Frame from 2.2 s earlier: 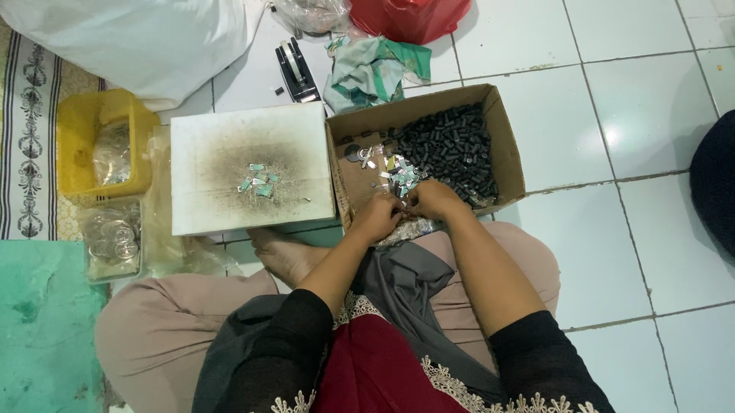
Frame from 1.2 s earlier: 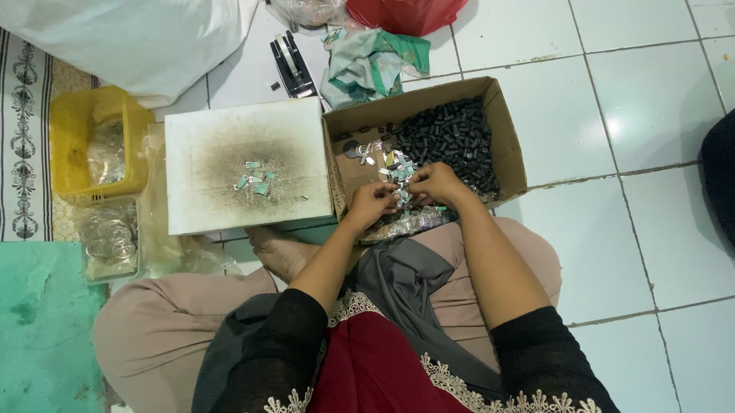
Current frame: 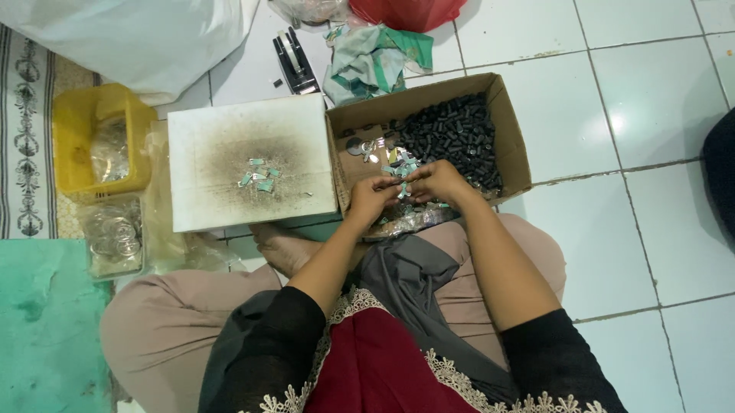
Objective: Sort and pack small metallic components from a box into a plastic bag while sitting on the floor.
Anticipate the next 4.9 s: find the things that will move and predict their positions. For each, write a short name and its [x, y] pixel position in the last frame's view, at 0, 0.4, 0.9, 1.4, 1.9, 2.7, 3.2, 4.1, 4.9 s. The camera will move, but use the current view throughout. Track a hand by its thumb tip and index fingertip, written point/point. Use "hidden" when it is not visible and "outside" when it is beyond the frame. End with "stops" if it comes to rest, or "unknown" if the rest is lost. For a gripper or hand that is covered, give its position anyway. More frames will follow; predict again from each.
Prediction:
bunch of small silver and green metal pieces: [403, 188] [356, 188] [247, 177] [242, 172] hidden hidden hidden hidden hidden
left hand: [401, 188]/[397, 178] [354, 186]/[349, 177] [243, 179]/[238, 172] [260, 185]/[256, 172] [391, 207]/[399, 202] [367, 210]/[369, 218] [369, 209]/[371, 220] [377, 192]/[374, 196] [382, 187]/[379, 182]
right hand: [409, 188]/[406, 179] [363, 188]/[362, 178] [261, 177]/[260, 164] [361, 164]/[356, 155] [414, 194]/[406, 189] [379, 217]/[377, 211] [380, 218]/[383, 213] [383, 196]/[380, 187] [383, 189]/[384, 176]

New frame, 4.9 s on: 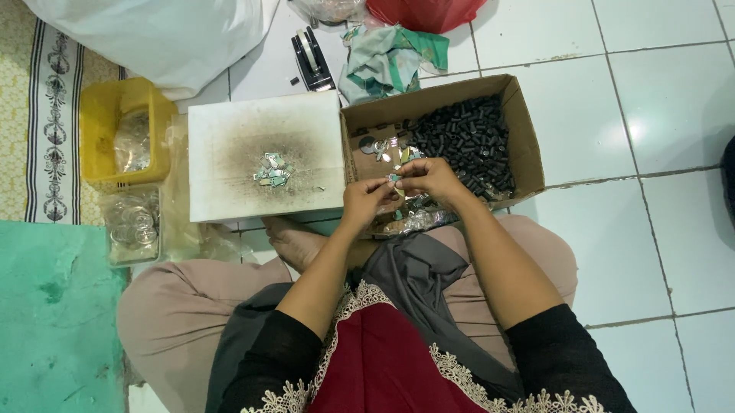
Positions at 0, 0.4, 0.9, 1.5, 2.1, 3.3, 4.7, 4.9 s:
bunch of small silver and green metal pieces: [395, 184] [394, 184] [394, 189] [350, 191] [280, 170] hidden hidden hidden
left hand: [396, 183]/[392, 178] [393, 179]/[391, 179] [398, 190]/[397, 189] [348, 184]/[345, 184] [269, 166]/[253, 158] [410, 204]/[413, 200] [413, 187]/[412, 181] [412, 187]/[412, 181]
right hand: [396, 185]/[398, 173] [398, 191]/[397, 173] [405, 167]/[413, 149] [351, 194]/[353, 178] [319, 170]/[305, 152] [427, 190]/[428, 193] [427, 182]/[422, 177] [430, 181]/[424, 177]

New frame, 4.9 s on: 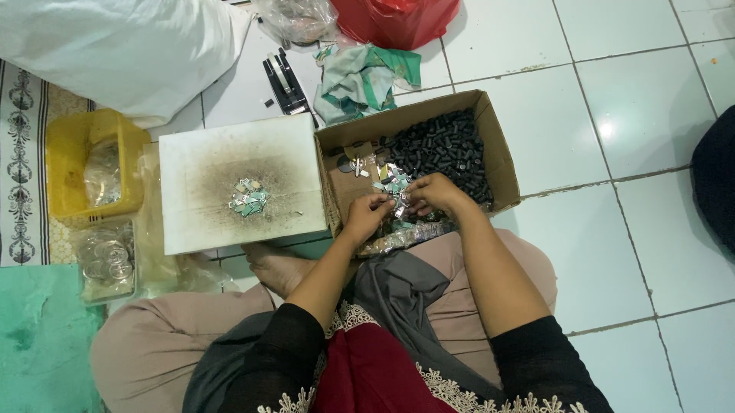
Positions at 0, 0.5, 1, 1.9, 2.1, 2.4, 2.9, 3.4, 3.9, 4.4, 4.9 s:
bunch of small silver and green metal pieces: [400, 203] [402, 203] [399, 201] [397, 201] [396, 200] [394, 198] [396, 197] [398, 198] [349, 198] [242, 196] [236, 204]
left hand: [393, 204]/[392, 198] [393, 202]/[391, 198] [391, 201]/[389, 196] [390, 198]/[391, 194] [391, 198]/[391, 194] [392, 198]/[391, 194] [394, 197]/[393, 194] [397, 201]/[393, 194] [351, 202]/[345, 190] [238, 201]/[234, 188] [215, 199]/[209, 187]
right hand: [410, 198]/[405, 193] [415, 198]/[412, 193] [408, 194]/[406, 189] [401, 199]/[401, 192] [399, 197]/[400, 191] [396, 200]/[399, 191] [399, 197]/[399, 186] [400, 197]/[401, 184] [355, 198]/[353, 183] [253, 195]/[251, 178] [335, 179]/[327, 165]

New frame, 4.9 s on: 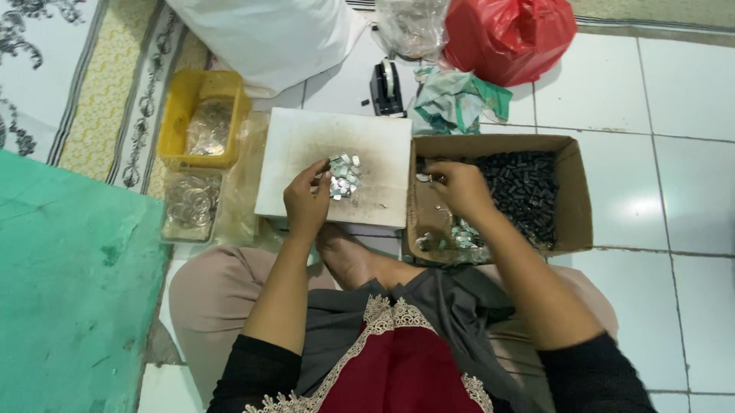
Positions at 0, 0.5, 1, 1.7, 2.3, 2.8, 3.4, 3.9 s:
left hand: [327, 173]/[326, 162] [455, 231]/[465, 222] [458, 232]/[455, 220] [461, 230]/[460, 219] [453, 213]/[446, 208] [493, 181]/[481, 159] [458, 219]/[454, 208] [462, 218]/[458, 213]
right hand: [432, 184]/[428, 169] [491, 222]/[486, 215] [474, 225]/[473, 219] [491, 196]/[491, 189] [466, 205]/[462, 200] [508, 181]/[521, 168] [467, 204]/[466, 204] [488, 194]/[489, 193]

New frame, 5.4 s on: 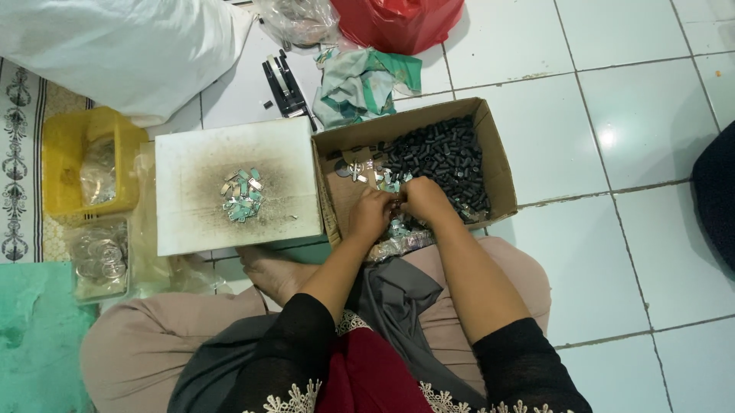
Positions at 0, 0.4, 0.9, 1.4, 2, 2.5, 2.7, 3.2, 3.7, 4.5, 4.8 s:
bunch of small silver and green metal pieces: [399, 204] [400, 199] [399, 200] [395, 199] [277, 200] [238, 196] hidden hidden hidden hidden hidden
left hand: [388, 208]/[395, 200] [398, 200]/[395, 191] [396, 198]/[393, 194] [390, 195]/[389, 192] [272, 199]/[270, 194] [207, 202]/[192, 182] [221, 198]/[208, 183] [390, 219]/[397, 208] [383, 220]/[391, 206] [394, 208]/[393, 202] [395, 206]/[392, 198]
right hand: [402, 207]/[404, 200] [404, 198]/[407, 190] [404, 199]/[404, 184] [400, 195]/[401, 186] [283, 199]/[286, 186] [255, 189]/[245, 171] [319, 173]/[306, 159] [411, 211]/[402, 203] [401, 220]/[399, 206] [401, 204]/[402, 199] [397, 196]/[401, 188]

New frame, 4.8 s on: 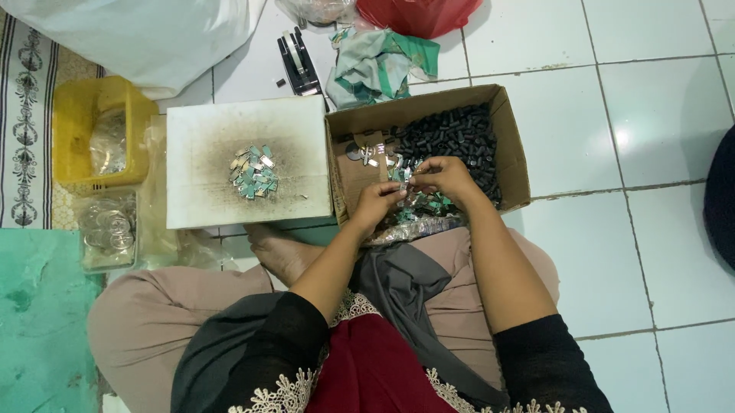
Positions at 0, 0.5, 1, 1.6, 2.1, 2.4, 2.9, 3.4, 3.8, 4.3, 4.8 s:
bunch of small silver and green metal pieces: [408, 187] [409, 191] [405, 190] [379, 185] [271, 178] [250, 179] hidden hidden hidden hidden hidden
left hand: [407, 193]/[404, 184] [401, 189]/[400, 184] [396, 187]/[396, 180] [379, 186]/[373, 170] [258, 173]/[261, 165] [225, 164]/[226, 149] [262, 171]/[258, 159] [417, 217]/[422, 203] [408, 217]/[412, 212] [406, 219]/[412, 211] [411, 203]/[411, 197]
right hand: [411, 182]/[415, 174] [415, 182]/[418, 173] [412, 188]/[410, 181] [385, 187]/[387, 176] [276, 177]/[276, 166] [263, 174]/[249, 166] [397, 173]/[390, 160] [437, 203]/[423, 195] [428, 207]/[422, 201] [421, 218]/[421, 214] [420, 202]/[419, 197]

